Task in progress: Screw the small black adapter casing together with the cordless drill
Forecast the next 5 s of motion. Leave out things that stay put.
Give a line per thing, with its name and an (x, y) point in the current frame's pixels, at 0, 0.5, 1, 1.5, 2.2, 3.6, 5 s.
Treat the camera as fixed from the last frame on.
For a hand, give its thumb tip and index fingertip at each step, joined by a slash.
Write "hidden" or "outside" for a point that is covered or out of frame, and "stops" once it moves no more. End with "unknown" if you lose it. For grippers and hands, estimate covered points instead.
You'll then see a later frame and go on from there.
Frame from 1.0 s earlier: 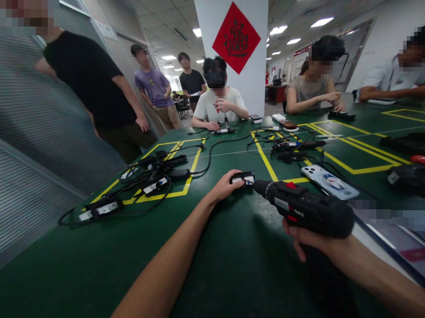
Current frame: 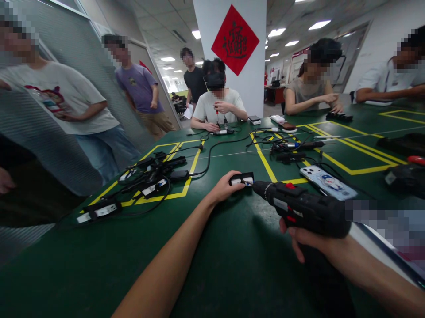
black and red cordless drill: (303, 208) (304, 210) (309, 213) (306, 215) (300, 217) stops
right hand: (284, 229)/(277, 200) (284, 234)/(272, 215) (289, 233)/(282, 224) unknown

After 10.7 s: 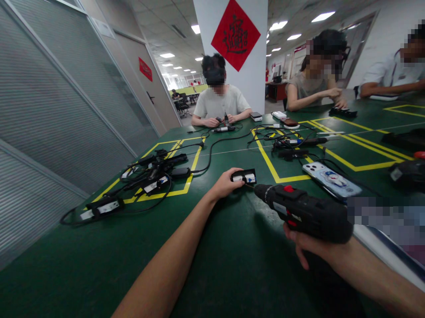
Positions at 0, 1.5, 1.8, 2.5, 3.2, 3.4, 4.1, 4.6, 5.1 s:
right hand: (283, 234)/(283, 229) (286, 230)/(279, 209) (284, 231)/(282, 226) (285, 230)/(279, 214) (285, 230)/(277, 213) (283, 232)/(276, 207) stops

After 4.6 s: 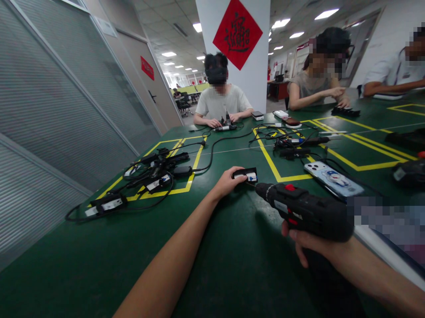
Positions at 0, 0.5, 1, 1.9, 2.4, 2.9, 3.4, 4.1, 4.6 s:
right hand: (285, 231)/(277, 209) (285, 230)/(277, 208) (290, 230)/(279, 211) (290, 230)/(280, 215) (289, 229)/(279, 215) (290, 230)/(282, 228) (290, 229)/(279, 214) (290, 229)/(281, 225) (290, 230)/(278, 212)

